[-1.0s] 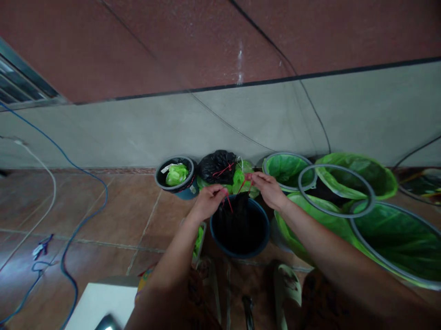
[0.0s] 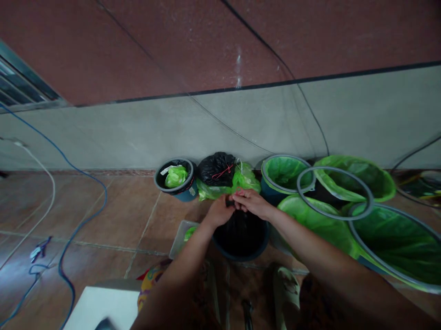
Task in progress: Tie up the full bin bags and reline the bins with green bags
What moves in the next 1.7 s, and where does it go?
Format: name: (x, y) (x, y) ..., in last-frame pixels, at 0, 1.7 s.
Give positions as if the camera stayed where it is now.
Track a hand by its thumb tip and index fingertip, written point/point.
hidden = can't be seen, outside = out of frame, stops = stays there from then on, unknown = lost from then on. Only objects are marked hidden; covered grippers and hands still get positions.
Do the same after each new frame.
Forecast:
left hand: (235, 205)/(236, 199) (234, 216)/(236, 219)

